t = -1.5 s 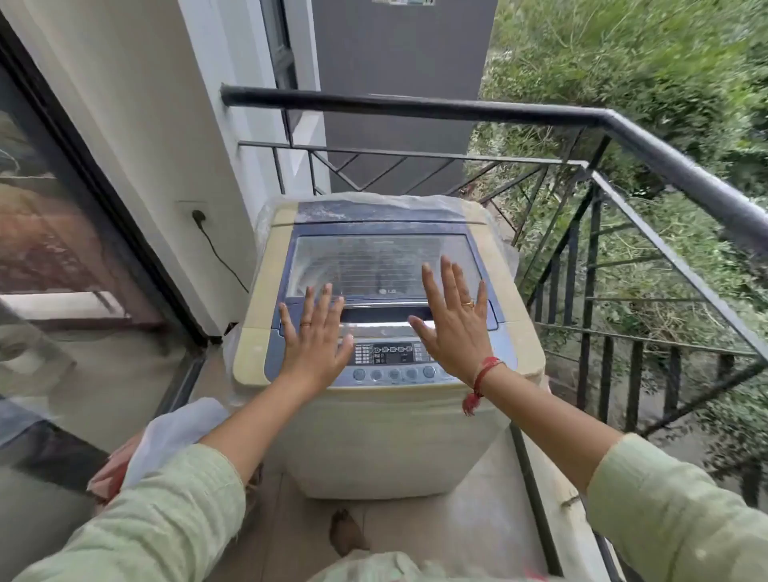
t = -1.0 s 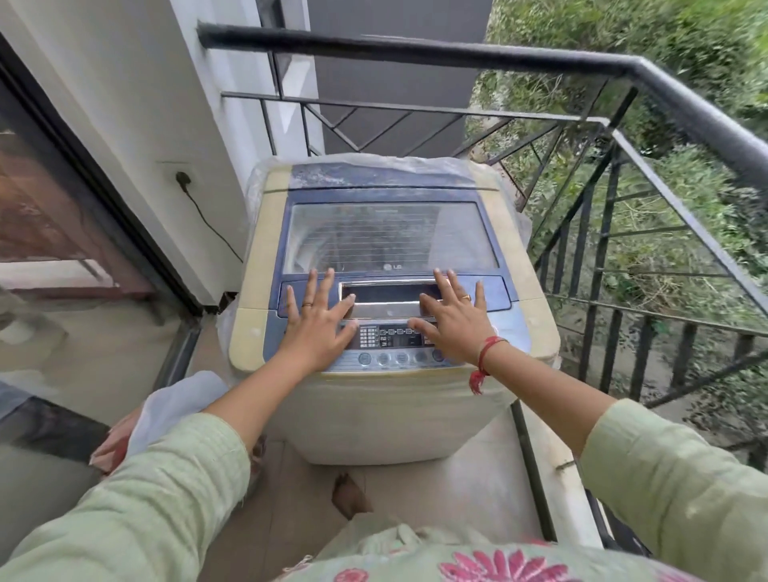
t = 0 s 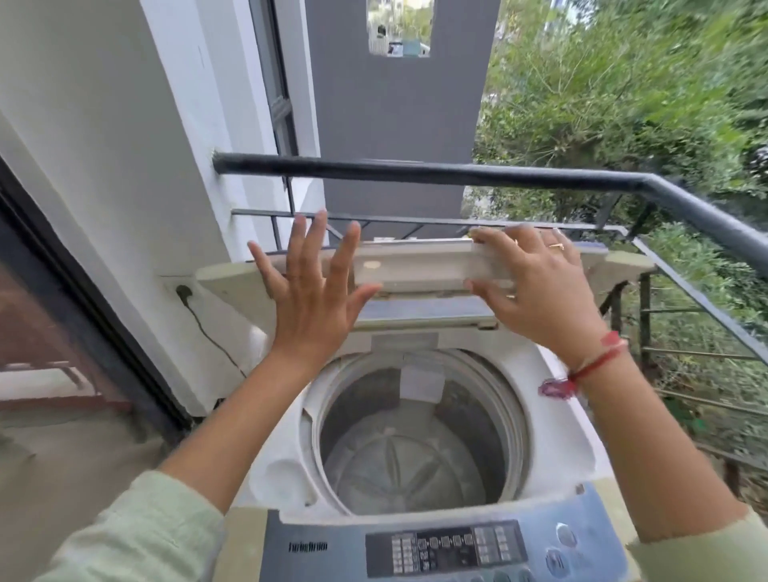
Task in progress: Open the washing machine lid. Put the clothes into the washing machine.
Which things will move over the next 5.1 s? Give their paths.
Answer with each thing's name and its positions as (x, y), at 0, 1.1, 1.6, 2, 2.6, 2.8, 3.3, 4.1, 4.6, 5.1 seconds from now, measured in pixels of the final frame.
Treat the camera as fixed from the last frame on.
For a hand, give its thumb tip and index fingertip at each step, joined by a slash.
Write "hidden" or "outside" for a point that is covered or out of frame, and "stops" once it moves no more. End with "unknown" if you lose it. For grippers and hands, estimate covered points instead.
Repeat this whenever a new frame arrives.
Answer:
washing machine lid: (420, 282) (405, 245) stops
left hand: (377, 274)/(353, 217) (365, 162)/(350, 129) (365, 226)/(350, 168) (375, 229)/(350, 173) (338, 303)/(295, 254) (257, 451)/(187, 417) outside outside outside outside
right hand: (471, 274)/(478, 232) (429, 164)/(445, 146) (414, 193)/(439, 152) (412, 210)/(437, 160) (369, 316)/(394, 253) (318, 434)/(333, 365) outside/(103, 559) outside outside outside

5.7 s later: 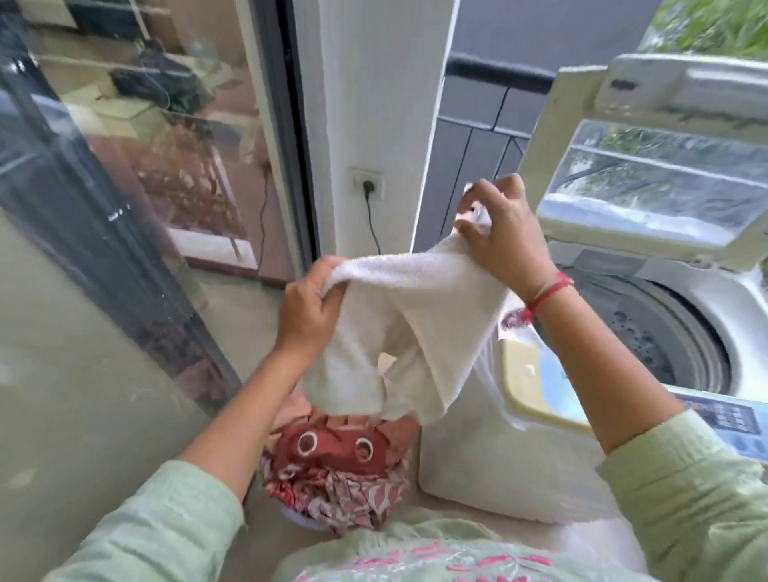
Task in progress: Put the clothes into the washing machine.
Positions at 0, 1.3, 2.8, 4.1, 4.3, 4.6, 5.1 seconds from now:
white towel: (402, 330) (735, 259) (584, 353) stops
large peach cloth: (348, 422) (348, 422) (348, 422) (315, 408) (311, 396) (306, 332) (330, 270)
left hand: (354, 272)/(353, 264) (685, 205)/(660, 188) (435, 401)/(409, 393) (303, 482)/(305, 453) (304, 487)/(300, 462) (304, 396)/(274, 386) (318, 204)/(296, 187)
right hand: (455, 220)/(462, 210) outside (539, 336)/(518, 306) (335, 400)/(325, 396) (327, 370)/(332, 369) (331, 290)/(327, 293) (343, 204)/(363, 218)

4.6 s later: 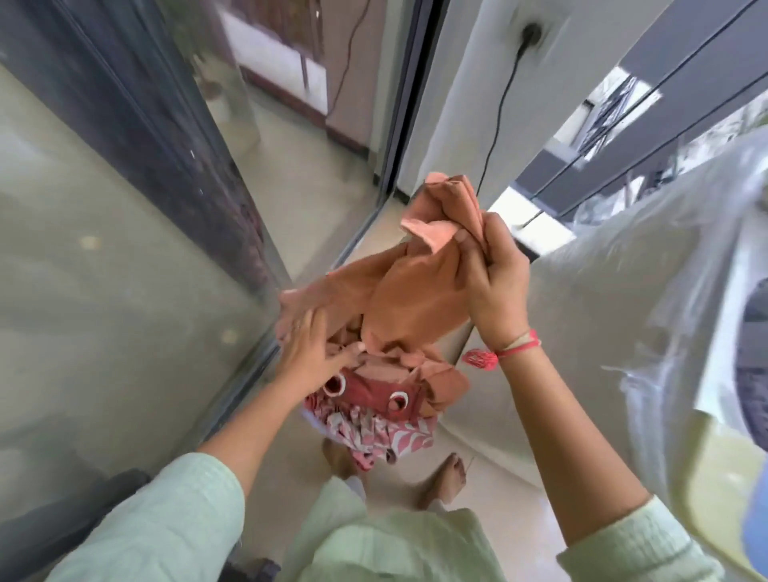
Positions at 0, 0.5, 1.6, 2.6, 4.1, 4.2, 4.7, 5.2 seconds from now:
large peach cloth: (402, 288) (533, 268) (417, 379) (386, 280) outside outside (717, 370) (686, 353)
left hand: (363, 344)/(326, 309) (672, 85)/outside outside unknown
right hand: (463, 233)/(457, 240) (701, 100)/(714, 160) unknown

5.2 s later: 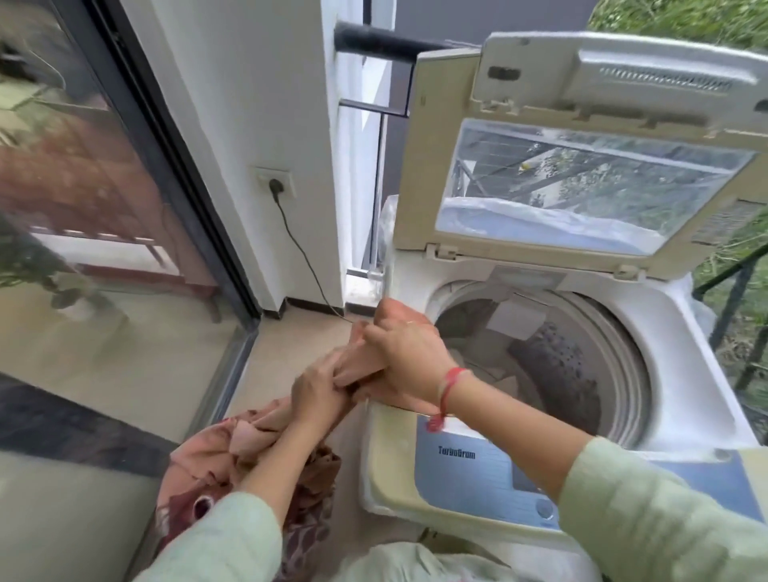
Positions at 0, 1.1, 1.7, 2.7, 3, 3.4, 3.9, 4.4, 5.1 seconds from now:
large peach cloth: (360, 366) (379, 354) (432, 337) (387, 342) (495, 332) (413, 361) (409, 350) (543, 286) (497, 387)
left hand: (362, 374)/(357, 334) (368, 397)/(361, 349) (522, 380)/(525, 339) (348, 356)/(360, 336) (510, 353)/(499, 301) (337, 408)/(320, 317) (345, 400)/(356, 380) (517, 330)/(526, 318) (462, 342)/(457, 313)
right hand: (368, 382)/(369, 346) (367, 354)/(362, 339) (573, 354)/(565, 334) (439, 322)/(424, 307) (637, 298)/(619, 285) (443, 362)/(442, 306) (376, 349)/(379, 341) (629, 321)/(628, 318) (536, 361)/(521, 341)

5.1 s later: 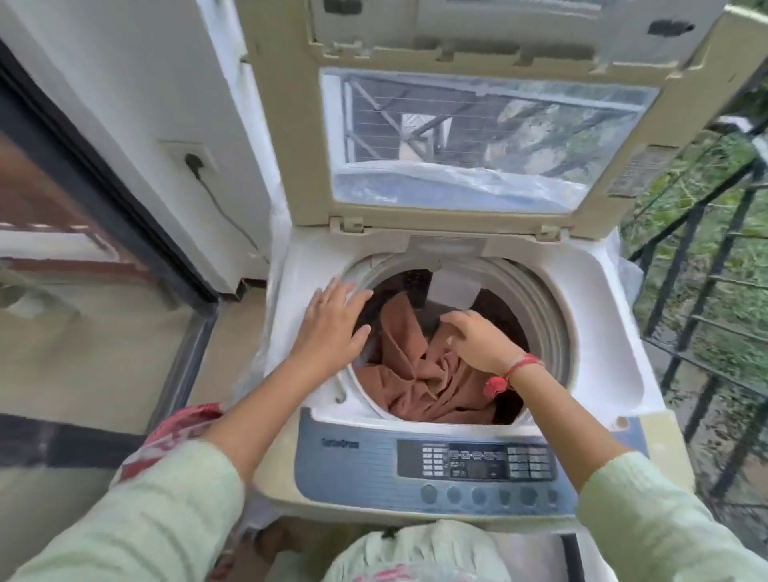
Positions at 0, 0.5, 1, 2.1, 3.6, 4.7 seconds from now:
red leaf-patterned eyelet curtain: (168, 438) (168, 438) (144, 491) outside outside outside
left hand: (360, 324)/(358, 292) outside (104, 535)/(107, 513) outside outside outside
right hand: (446, 336)/(435, 315) (85, 459)/(78, 445) (194, 482)/(198, 457) (7, 365)/(42, 341) outside outside

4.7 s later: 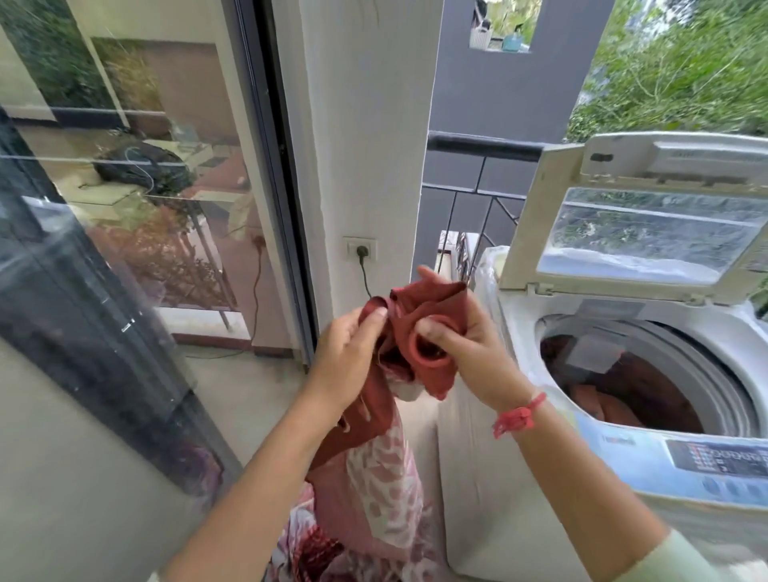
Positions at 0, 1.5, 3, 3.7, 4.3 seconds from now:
red leaf-patterned eyelet curtain: (378, 426) (468, 385) (416, 380) (495, 309) (610, 353)
left hand: (385, 305)/(394, 325) (399, 323)/(413, 337) (357, 370)/(372, 387) (469, 270)/(474, 270) (590, 259)/(584, 287)
right hand: (415, 332)/(419, 280) (554, 323)/(553, 285) (483, 299)/(488, 268) (512, 289)/(532, 259) (616, 309)/(621, 288)

